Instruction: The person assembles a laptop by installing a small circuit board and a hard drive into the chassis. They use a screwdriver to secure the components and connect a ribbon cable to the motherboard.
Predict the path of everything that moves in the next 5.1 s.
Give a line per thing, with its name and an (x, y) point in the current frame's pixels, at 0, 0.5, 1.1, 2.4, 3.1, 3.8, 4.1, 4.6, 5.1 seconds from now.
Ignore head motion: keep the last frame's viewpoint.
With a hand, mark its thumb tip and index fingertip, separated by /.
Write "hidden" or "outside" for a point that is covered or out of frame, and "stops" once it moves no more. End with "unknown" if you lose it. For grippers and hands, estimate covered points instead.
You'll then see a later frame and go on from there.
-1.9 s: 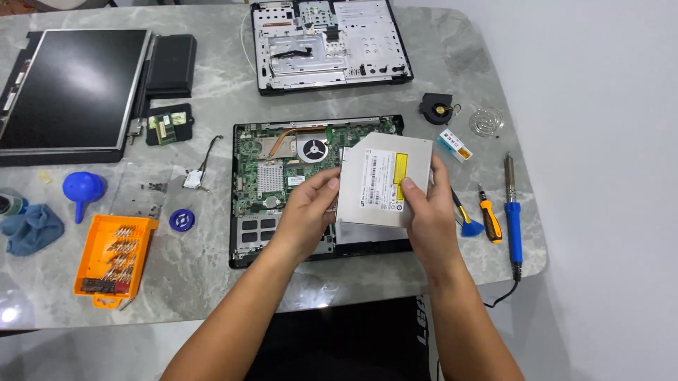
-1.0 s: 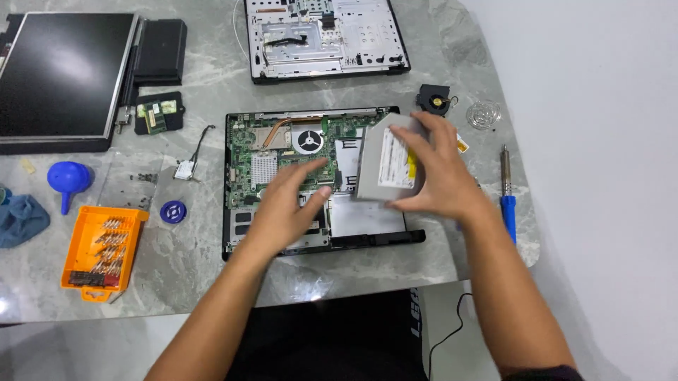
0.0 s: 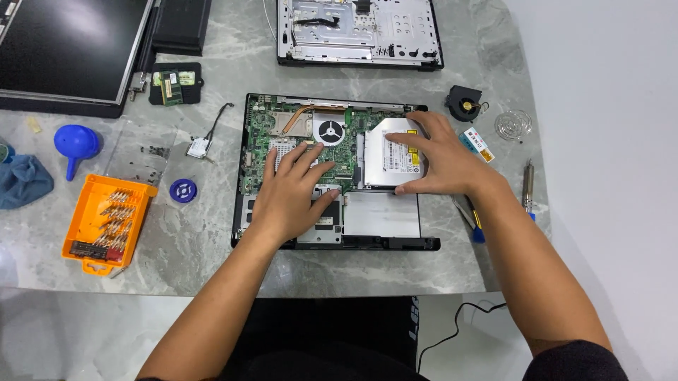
left hand: (336, 192)/(331, 167) (335, 193)/(332, 165) (337, 192)/(332, 166) (337, 193)/(333, 166) (256, 215)/(251, 180) (263, 223)/(258, 194) (239, 209)/(238, 186) (211, 169)/(213, 160) (205, 177)/(202, 172)
right hand: (392, 195)/(390, 139) (395, 196)/(390, 141) (405, 173)/(428, 139) (388, 185)/(408, 159) (367, 184)/(380, 160) (370, 181)/(383, 156) (398, 174)/(411, 154) (468, 231)/(486, 215) (507, 231)/(505, 216)

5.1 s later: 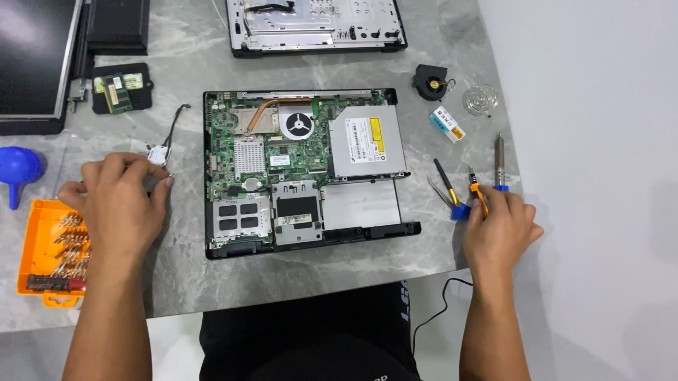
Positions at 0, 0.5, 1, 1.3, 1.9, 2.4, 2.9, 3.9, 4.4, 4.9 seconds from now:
orange and black screwdriver: (479, 198) (481, 180) (281, 218) (215, 234) (212, 238) (214, 238) (213, 251) (222, 248) (236, 217) (184, 207)
left hand: (166, 185)/(161, 180) (197, 204)/(171, 176) (220, 233)/(223, 210) (209, 216)/(203, 214) (199, 210)/(196, 202) (192, 209)/(193, 198) (96, 147)/(98, 143) (134, 135)/(140, 144) (92, 170)/(111, 176) (132, 190)/(141, 193)
right hand: (480, 204)/(478, 188) (481, 188)/(484, 172) (282, 223)/(275, 193) (221, 240)/(211, 210) (217, 250)/(211, 215) (220, 245)/(210, 219) (222, 255)/(212, 232) (231, 252)/(222, 233) (245, 224)/(234, 196) (202, 206)/(186, 190)

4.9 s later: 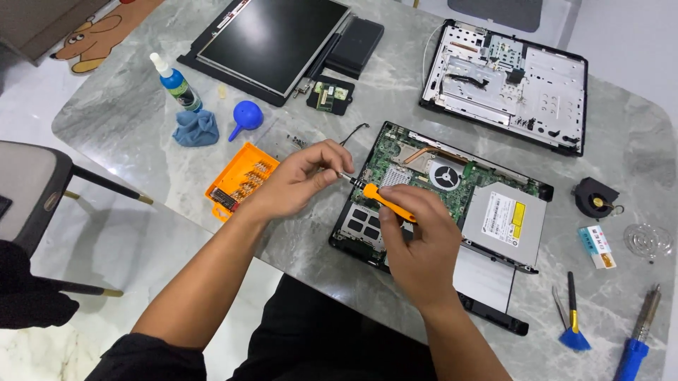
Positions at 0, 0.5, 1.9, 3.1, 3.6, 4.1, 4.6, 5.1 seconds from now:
orange and black screwdriver: (388, 201) (392, 204) (423, 227) (431, 228) (532, 201) (507, 195) (501, 195) (492, 194)
left hand: (339, 171)/(340, 175) (346, 178)/(349, 183) (379, 201)/(382, 201) (378, 211)/(385, 194) (374, 218)/(381, 196) (371, 214)/(379, 201) stops
right hand: (385, 206)/(385, 189) (391, 206)/(385, 194) (417, 231)/(431, 223) (424, 231)/(438, 225) (526, 197)/(557, 185) (500, 196)/(524, 174) (493, 197)/(516, 173) (484, 194)/(501, 172)

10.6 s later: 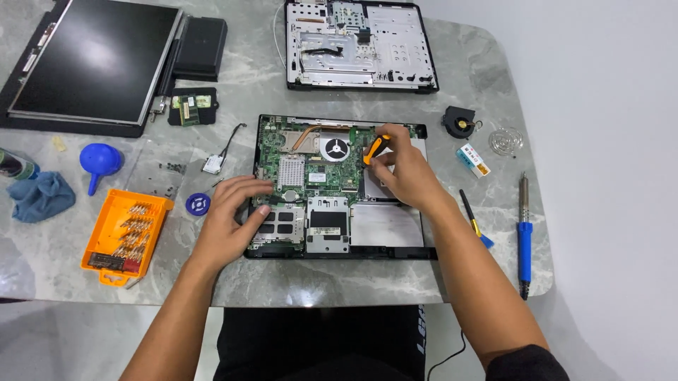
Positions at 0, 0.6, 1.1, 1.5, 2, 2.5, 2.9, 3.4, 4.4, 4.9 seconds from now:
orange and black screwdriver: (375, 149) (424, 137) (460, 142) (466, 144) (472, 149) (499, 145) (462, 173) (436, 182) stops
metal tweezers: hidden hidden hidden hidden hidden hidden hidden (451, 219) (354, 163) hidden
left hand: (268, 206)/(272, 189) (349, 167)/(357, 163) (359, 173)/(356, 171) (356, 171)/(351, 173) (352, 166)/(356, 165) (353, 166)/(351, 166) (289, 183)/(287, 177) (272, 233)/(268, 222) (268, 230)/(269, 222) (269, 228)/(269, 221)
right hand: (376, 163)/(379, 133) (412, 146)/(437, 113) (436, 152)/(469, 127) (436, 152)/(470, 129) (440, 154)/(474, 130) (461, 154)/(500, 126) (450, 186)/(448, 155) (456, 221)/(462, 220) (365, 165)/(366, 163) (365, 162)/(364, 162)

